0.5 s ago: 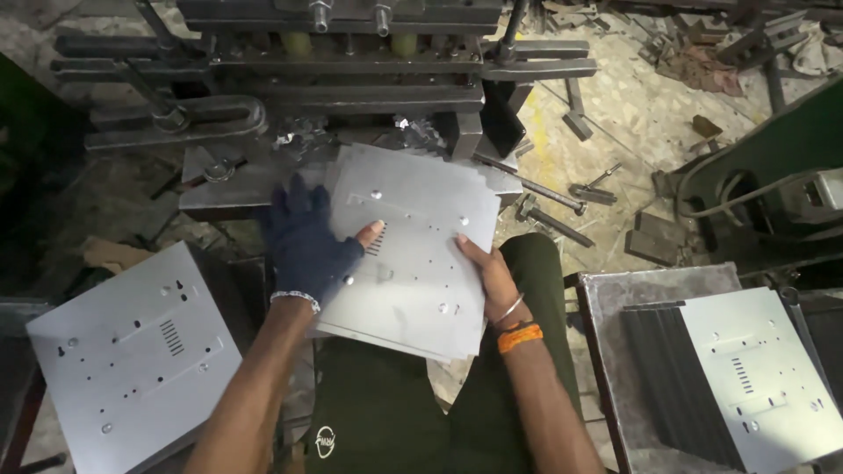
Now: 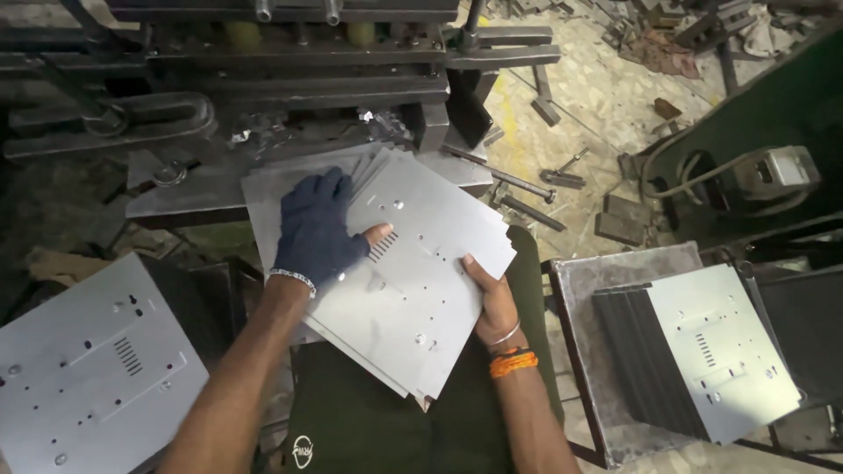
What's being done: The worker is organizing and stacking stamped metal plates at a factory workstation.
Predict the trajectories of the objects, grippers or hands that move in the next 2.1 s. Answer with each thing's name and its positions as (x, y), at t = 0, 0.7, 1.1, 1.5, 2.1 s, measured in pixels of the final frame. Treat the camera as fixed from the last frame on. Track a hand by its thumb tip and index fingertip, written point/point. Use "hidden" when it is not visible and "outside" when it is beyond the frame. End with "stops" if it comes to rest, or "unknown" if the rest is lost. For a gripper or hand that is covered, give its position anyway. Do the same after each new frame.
bunch of stamped metal plates: (402, 270) (385, 256) (336, 206) (350, 235) (333, 252)
left hand: (389, 235)/(347, 180) (301, 166)/(311, 184) (171, 191)/(192, 180) (226, 248)/(195, 207) (234, 277)/(204, 258)
right hand: (468, 260)/(465, 248) (442, 216)/(459, 211) (428, 211)/(443, 177) (439, 226)/(463, 205) (435, 247)/(452, 214)

